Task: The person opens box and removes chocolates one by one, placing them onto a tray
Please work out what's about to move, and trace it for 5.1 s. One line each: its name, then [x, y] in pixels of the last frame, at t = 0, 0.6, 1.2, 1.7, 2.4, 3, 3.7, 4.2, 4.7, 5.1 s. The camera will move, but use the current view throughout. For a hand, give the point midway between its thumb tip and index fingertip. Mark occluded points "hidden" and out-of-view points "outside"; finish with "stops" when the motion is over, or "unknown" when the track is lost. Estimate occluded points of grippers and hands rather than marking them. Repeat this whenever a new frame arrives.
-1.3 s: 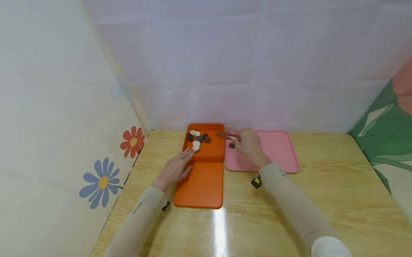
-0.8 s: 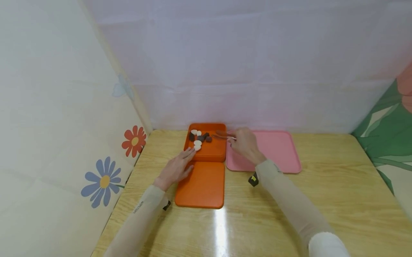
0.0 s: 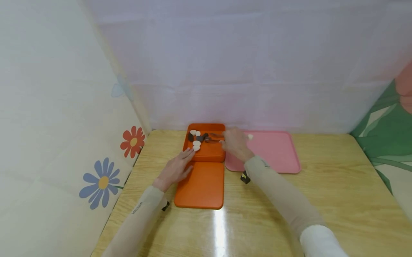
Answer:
metal tongs: [216, 138] [215, 139] [215, 140] [216, 140] [218, 138] [221, 138] [228, 139] [234, 141] [244, 143] [251, 144]
dark square chocolate: [207, 140] [207, 140] [208, 140] [208, 140] [209, 138] [211, 136] [217, 136] [223, 137] [231, 139] [239, 140]
right hand: [215, 141] [214, 143] [214, 143] [217, 143] [218, 142] [219, 139] [225, 144] [233, 144] [241, 146] [248, 149]

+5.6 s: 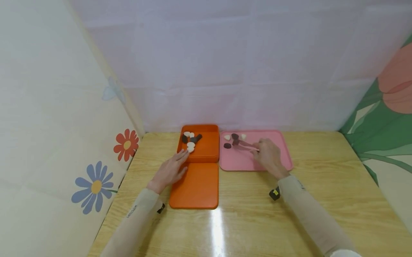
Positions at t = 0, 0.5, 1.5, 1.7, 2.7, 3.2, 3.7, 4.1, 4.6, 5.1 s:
metal tongs: [246, 145] [246, 146] [244, 142] [242, 142] [225, 141] [215, 145] [208, 147] [203, 148] [201, 149] [199, 150]
right hand: [245, 149] [245, 150] [242, 145] [239, 144] [221, 144] [212, 147] [205, 149] [201, 149] [198, 150] [196, 152]

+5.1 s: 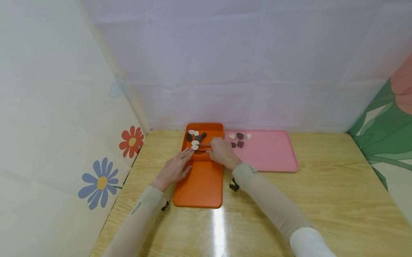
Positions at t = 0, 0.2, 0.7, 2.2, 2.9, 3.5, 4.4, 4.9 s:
metal tongs: [203, 149] [203, 150] [203, 149] [222, 143] [239, 144] [252, 148] [262, 149] [265, 151]
white oval chocolate: [195, 147] [195, 147] [195, 146] [210, 139] [226, 139] [239, 140] [250, 141] [253, 142]
right hand: [201, 151] [199, 150] [200, 150] [218, 145] [234, 147] [247, 152] [257, 153] [261, 154]

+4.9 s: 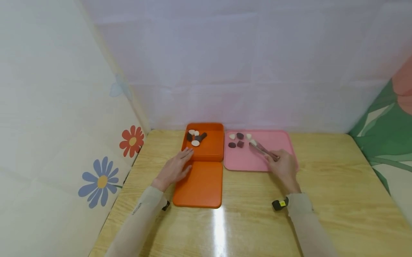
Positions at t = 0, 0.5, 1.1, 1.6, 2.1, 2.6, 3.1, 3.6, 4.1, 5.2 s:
metal tongs: [265, 151] [262, 153] [262, 152] [261, 150] [259, 147] [254, 146] [249, 144] [244, 143] [240, 141] [222, 142]
right hand: [261, 155] [258, 155] [259, 154] [258, 152] [255, 150] [250, 148] [245, 147] [241, 146] [235, 144] [218, 146]

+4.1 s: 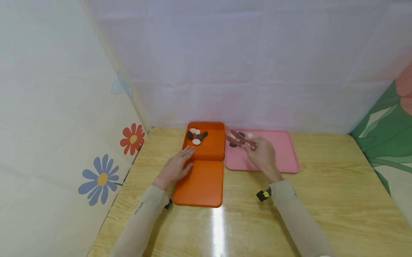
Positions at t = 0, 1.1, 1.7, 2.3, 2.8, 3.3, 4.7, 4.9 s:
metal tongs: [241, 141] [223, 141] [214, 141] [208, 143] [204, 145] [203, 145] [216, 140] [218, 141]
white oval chocolate: [196, 141] [196, 141] [196, 141] [196, 141] [196, 141] [195, 142] [204, 135] [206, 135]
right hand: [237, 143] [219, 145] [209, 143] [205, 145] [202, 146] [201, 146] [212, 143] [215, 143]

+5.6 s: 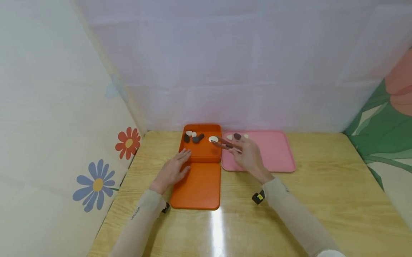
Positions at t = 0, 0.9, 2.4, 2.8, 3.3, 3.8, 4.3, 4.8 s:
metal tongs: [226, 144] [239, 152] [244, 157] [245, 152] [240, 144] [231, 141] [220, 138] [213, 138]
white oval chocolate: [213, 139] [226, 146] [231, 152] [230, 152] [230, 152] [230, 152] [230, 152] hidden
right hand: [222, 147] [235, 156] [241, 160] [244, 154] [236, 149] [225, 145] [214, 142] [208, 141]

